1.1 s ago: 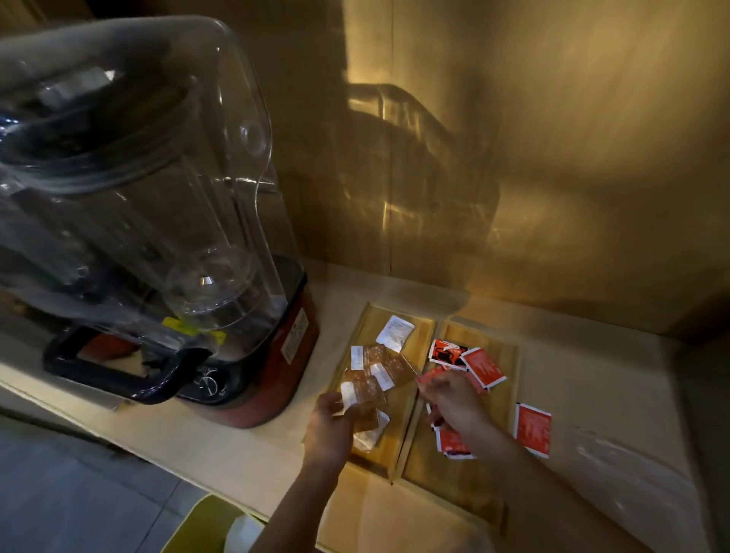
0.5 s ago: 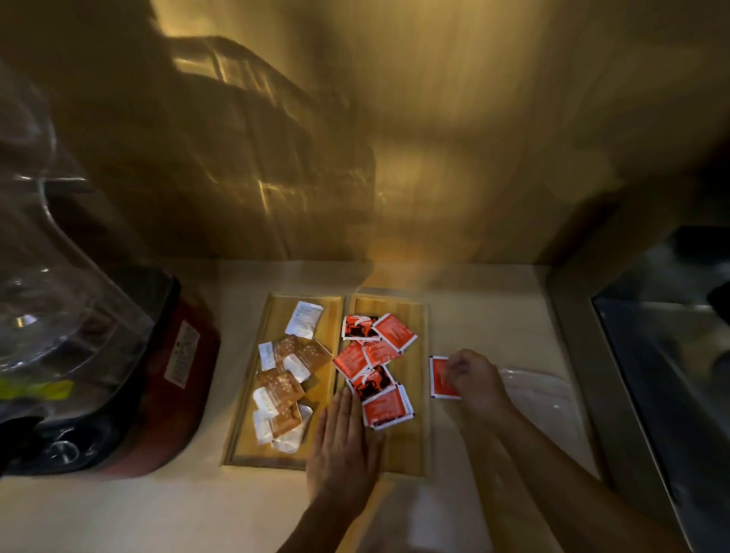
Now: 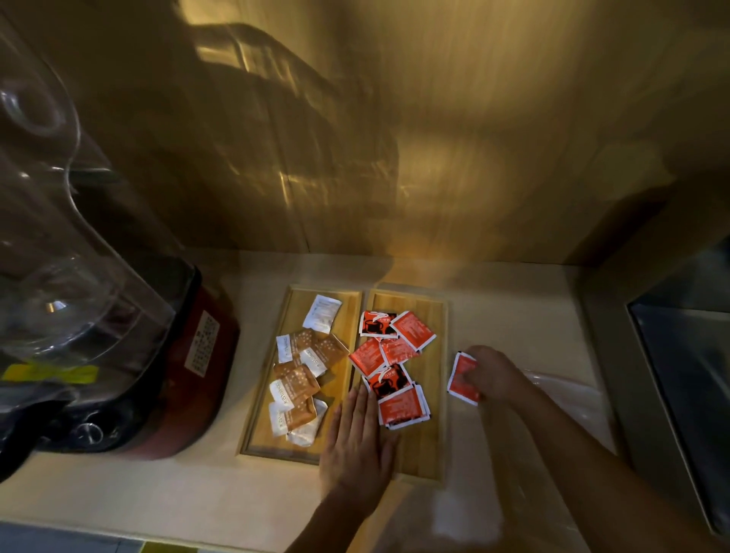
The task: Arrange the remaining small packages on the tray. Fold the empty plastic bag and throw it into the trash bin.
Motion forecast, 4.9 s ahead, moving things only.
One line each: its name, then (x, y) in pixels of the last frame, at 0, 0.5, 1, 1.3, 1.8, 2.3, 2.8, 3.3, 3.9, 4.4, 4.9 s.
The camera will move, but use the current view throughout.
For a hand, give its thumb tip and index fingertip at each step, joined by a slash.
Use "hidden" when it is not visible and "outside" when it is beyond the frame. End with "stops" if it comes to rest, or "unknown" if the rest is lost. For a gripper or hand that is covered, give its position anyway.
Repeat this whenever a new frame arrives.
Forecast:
red sachet with white edges: (465, 377) (396, 369) stops
clear plastic zip bag: (553, 439) (553, 439) (570, 466) (576, 462) (556, 511) (587, 494) (566, 480) (551, 455) (536, 457) (518, 460) (452, 459)
left hand: (395, 432)/(369, 399) (395, 432)/(366, 398) (393, 425)/(364, 397) (412, 442)/(392, 407) (518, 444)/(477, 410) (509, 407)/(501, 429) (492, 413)/(485, 417) (475, 403)/(488, 390) (447, 383)/(478, 388) (488, 457)/(484, 449) (422, 461)/(429, 441)
right hand: (460, 375)/(464, 373) (410, 361)/(418, 364) (519, 388)/(516, 394) (571, 441)/(591, 424) (537, 466)/(559, 454) (569, 426)/(584, 436) (552, 428)/(546, 420) (554, 421)/(542, 421) (555, 426)/(561, 433) (558, 418)/(535, 404) (477, 478)/(477, 412)

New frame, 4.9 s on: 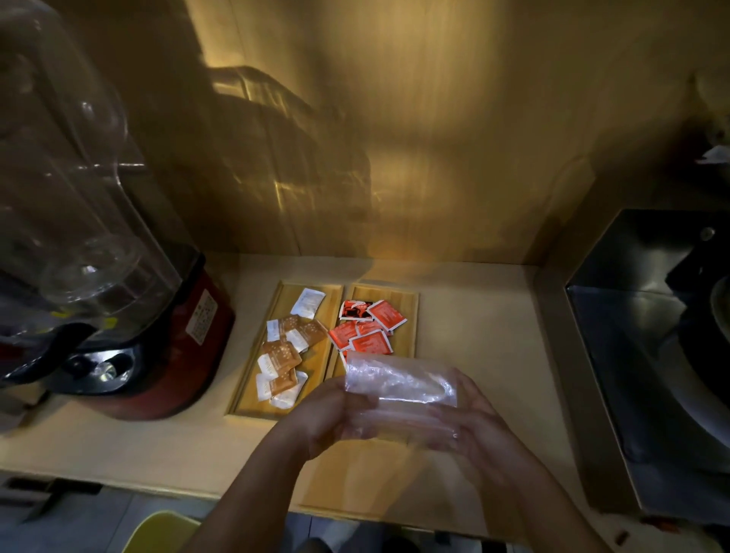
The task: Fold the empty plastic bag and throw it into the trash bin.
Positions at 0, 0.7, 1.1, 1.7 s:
clear plastic zip bag: (401, 396) (160, 534) outside outside
left hand: (380, 404)/(388, 391) outside outside outside
right hand: (424, 414)/(431, 369) (172, 530)/(176, 502) outside outside

